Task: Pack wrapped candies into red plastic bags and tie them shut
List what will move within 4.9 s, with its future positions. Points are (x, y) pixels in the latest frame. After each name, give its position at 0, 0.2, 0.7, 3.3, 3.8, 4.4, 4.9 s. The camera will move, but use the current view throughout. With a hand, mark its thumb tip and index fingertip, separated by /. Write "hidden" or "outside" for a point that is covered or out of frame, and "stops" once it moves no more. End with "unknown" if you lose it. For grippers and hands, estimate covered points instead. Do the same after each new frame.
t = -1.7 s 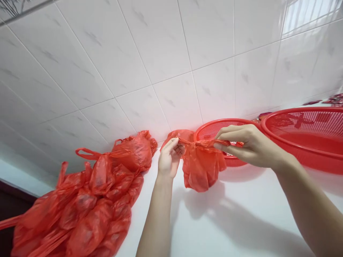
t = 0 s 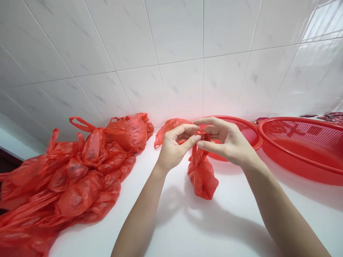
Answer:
small filled red plastic bag: (203, 176) (204, 176) (213, 188) hidden hidden hidden hidden
red plastic bag: (175, 130) (175, 130) (175, 130) hidden (172, 134) (179, 173) (194, 177)
left hand: (203, 137)/(201, 131) (203, 133)/(206, 128) (232, 165)/(225, 161) unknown
right hand: (196, 142)/(193, 128) (198, 138)/(195, 125) (219, 124)/(215, 115) (200, 203)/(190, 206) (199, 200)/(188, 200) (198, 175)/(190, 169) (201, 173)/(200, 164)

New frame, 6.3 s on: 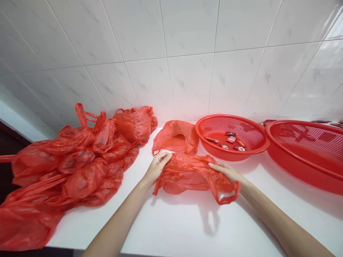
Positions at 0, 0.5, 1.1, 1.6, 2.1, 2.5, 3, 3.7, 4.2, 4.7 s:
red plastic bag: (189, 173) (185, 178) (193, 180) (196, 174) (196, 177) (196, 173) (197, 174) (198, 179) (197, 178) (198, 186)
left hand: (175, 155)/(171, 163) (180, 160)/(177, 166) (185, 186)/(187, 159) (179, 167)/(182, 156) (174, 181)/(182, 181) (180, 188)/(186, 178) (185, 182)/(174, 194) (180, 189)/(172, 194) (183, 184)/(187, 186) (184, 196)/(191, 181)
right hand: (207, 164)/(208, 172) (199, 183)/(194, 182) (205, 167)/(204, 164) (213, 179)/(214, 171) (212, 178)/(217, 176) (214, 170)/(210, 167) (213, 184)/(210, 168) (217, 191)/(221, 179) (212, 176)/(208, 176) (219, 199)/(204, 172)

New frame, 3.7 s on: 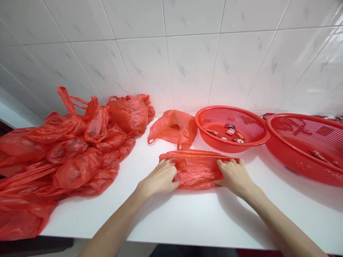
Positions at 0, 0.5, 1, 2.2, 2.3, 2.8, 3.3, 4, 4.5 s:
red plastic bag: (197, 170) (196, 169) (196, 177) (201, 170) (200, 170) (199, 172) (201, 174) (206, 172) (205, 173)
red plastic colander basket: (232, 128) (232, 128) (232, 128) (232, 128) (232, 125) (220, 118) (220, 108) (214, 99) (221, 90)
bunch of wrapped candies: (228, 134) (228, 134) (228, 134) (228, 134) (229, 132) (220, 122) (216, 139) (209, 146) (205, 168)
left hand: (178, 180)/(170, 184) (181, 175)/(185, 177) (182, 186)/(190, 172) (179, 162)/(181, 162) (180, 162)/(182, 162) (178, 162)/(182, 160) (175, 165)/(181, 153) (181, 167)/(186, 149) (181, 168)/(184, 149)
right hand: (214, 181)/(219, 170) (210, 167)/(206, 167) (216, 189)/(203, 163) (231, 141)/(222, 146) (230, 142)/(222, 146) (226, 144)/(226, 148) (231, 148)/(229, 148) (231, 148)/(230, 147) (234, 146)/(232, 148)

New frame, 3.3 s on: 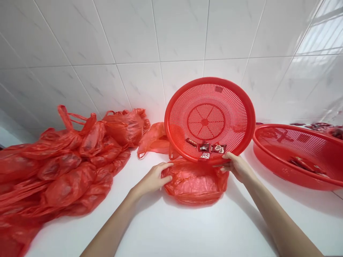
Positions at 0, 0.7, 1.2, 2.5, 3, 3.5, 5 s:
red plastic bag: (195, 183) (199, 181) (198, 182) (196, 177) (196, 177) (196, 177) (194, 174)
red plastic colander basket: (208, 121) (202, 113) (206, 106) outside outside (338, 159) (286, 148)
red plastic colander basket: (300, 156) (300, 156) (300, 156) (300, 156) (274, 146) (226, 135) (221, 133)
bunch of wrapped candies: (206, 148) (198, 156) (193, 176) (193, 176) (193, 176) (193, 176) (181, 172)
left hand: (169, 177)/(175, 164) (175, 178)/(180, 159) (175, 179)/(178, 159) (258, 171)/(264, 160) (258, 151)/(261, 153) (205, 139)/(203, 140) (163, 185)/(161, 181)
right hand: (221, 157)/(219, 156) (220, 156)/(220, 156) (222, 154)/(221, 156) (282, 145)/(273, 149) (306, 148)/(292, 143) (294, 144)/(277, 144) (231, 142)/(230, 137)

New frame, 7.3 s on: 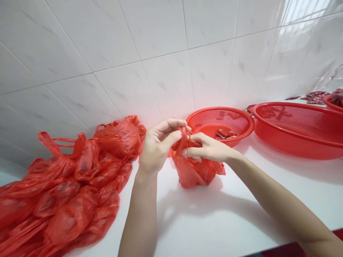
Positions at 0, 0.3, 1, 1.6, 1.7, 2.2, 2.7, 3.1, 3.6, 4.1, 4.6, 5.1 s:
red plastic bag: (196, 168) (197, 173) (200, 177) (200, 179) (200, 176) (200, 166) (204, 165) (201, 162) stops
left hand: (185, 131)/(187, 127) (191, 130)/(195, 128) (198, 135)/(192, 124) (196, 134)/(195, 122) (191, 132)/(189, 118) (185, 136)/(186, 130) (197, 154)/(207, 151) (189, 126)/(189, 127) (193, 131)/(195, 139) (193, 128)/(193, 135) (199, 144)/(200, 138) (190, 130)/(190, 128)

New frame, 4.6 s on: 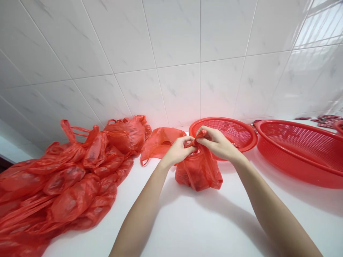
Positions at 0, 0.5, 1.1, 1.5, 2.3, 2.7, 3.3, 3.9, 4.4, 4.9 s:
red plastic bag: (198, 170) (197, 168) (193, 167) (195, 169) (211, 173) (211, 170) (209, 178) (101, 145) (80, 151) (63, 156)
left hand: (199, 150)/(200, 145) (192, 136)/(192, 133) (178, 136)/(176, 134) (196, 134)/(194, 128) (216, 153)/(213, 153) (216, 159)/(212, 156) (220, 164)/(217, 160) (73, 94)/(83, 108) unknown
right hand: (198, 139)/(202, 142) (199, 139)/(200, 142) (205, 160)/(211, 165) (195, 141)/(198, 141) (209, 124)/(217, 127) (213, 119)/(224, 124) (207, 132)/(220, 134) (232, 133)/(235, 138) (222, 155)/(227, 162) (209, 192)/(211, 196)

